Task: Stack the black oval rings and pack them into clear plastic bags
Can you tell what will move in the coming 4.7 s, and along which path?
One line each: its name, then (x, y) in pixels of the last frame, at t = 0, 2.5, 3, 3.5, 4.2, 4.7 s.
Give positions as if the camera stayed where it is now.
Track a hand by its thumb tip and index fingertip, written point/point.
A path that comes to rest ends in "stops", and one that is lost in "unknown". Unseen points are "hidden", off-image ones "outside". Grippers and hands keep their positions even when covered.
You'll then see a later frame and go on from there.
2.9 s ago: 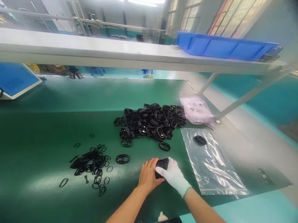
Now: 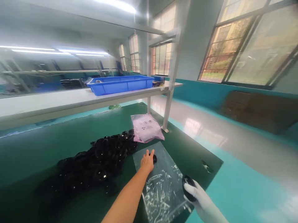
stack of black oval rings: (189, 188) hidden hidden hidden (162, 167) (165, 160)
clear plastic bag: (162, 185) hidden hidden (183, 186) stops

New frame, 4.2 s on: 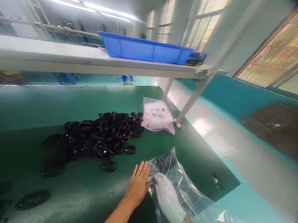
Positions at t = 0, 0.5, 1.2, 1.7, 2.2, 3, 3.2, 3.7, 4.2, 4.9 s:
stack of black oval rings: (164, 162) (169, 157) (170, 155) (169, 155) (168, 155) (170, 155) (171, 158) stops
clear plastic bag: (183, 193) (188, 189) (209, 186) (208, 173) (205, 167) (198, 178) (197, 180) (201, 204) outside outside
black oval ring: (33, 199) (33, 199) (33, 199) (33, 199) (33, 199) (33, 199) (33, 199) (33, 199) (33, 199) (58, 207)
black oval ring: (109, 165) (109, 165) (109, 165) (109, 165) (109, 165) (109, 165) (109, 165) (109, 165) (108, 175) (105, 183)
left hand: (150, 182)/(152, 167) (147, 180)/(150, 165) (145, 170)/(150, 159) (164, 156)/(164, 149) (157, 156)/(159, 148) (146, 165)/(150, 156) (146, 165)/(150, 156) (140, 168)/(144, 158) (103, 185)/(109, 184) (44, 218)/(54, 201)
right hand: (159, 184)/(154, 175) (159, 174)/(160, 159) (170, 171)/(169, 165) (173, 167)/(180, 157) unknown

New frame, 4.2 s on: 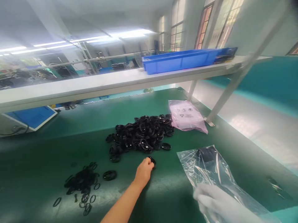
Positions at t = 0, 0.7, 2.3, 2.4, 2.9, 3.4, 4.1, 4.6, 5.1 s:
black oval ring: (110, 175) (127, 178) hidden hidden hidden hidden hidden hidden hidden
left hand: (151, 168)/(155, 168) (121, 182)/(123, 173) unknown

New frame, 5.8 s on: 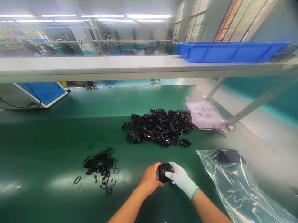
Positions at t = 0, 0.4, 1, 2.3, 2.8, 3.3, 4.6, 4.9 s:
stack of black oval rings: (165, 173) (164, 173) (165, 173) (162, 173) (161, 173) (159, 174) (161, 173) (161, 172)
left hand: (162, 188)/(161, 165) (160, 181)/(157, 161) (153, 179)/(153, 157) (140, 177)/(145, 172) (151, 186)/(152, 164) (155, 189)/(154, 166) (157, 184)/(159, 164) (157, 184)/(159, 164)
right hand: (168, 173)/(167, 165) (165, 175)/(168, 166) (165, 175)/(168, 165) (160, 176)/(167, 169) (160, 176)/(167, 169) (158, 177)/(168, 168) (164, 170)/(169, 163) (163, 172)/(168, 163)

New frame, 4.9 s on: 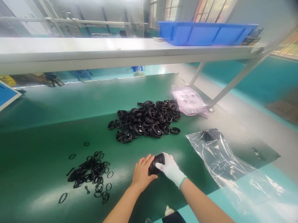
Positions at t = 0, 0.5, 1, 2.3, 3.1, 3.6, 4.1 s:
stack of black oval rings: (157, 164) (157, 164) (156, 164) (156, 164) (152, 162) (162, 163) (176, 165)
left hand: (154, 176)/(154, 157) (156, 176)/(154, 155) (156, 175)/(155, 157) (152, 179)/(149, 159) (148, 177)/(148, 160) unknown
right hand: (159, 163)/(162, 154) (161, 163)/(162, 154) (161, 161)/(163, 155) (155, 170)/(164, 154) (152, 171)/(164, 154) (137, 147)/(140, 140) (172, 166)/(173, 155)

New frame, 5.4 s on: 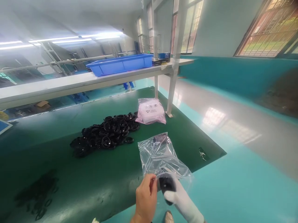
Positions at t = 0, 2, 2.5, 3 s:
stack of black oval rings: (167, 185) (143, 149) (144, 142) (147, 142)
right hand: (166, 193)/(164, 173) (143, 152)/(152, 140) (148, 147)/(151, 139) unknown

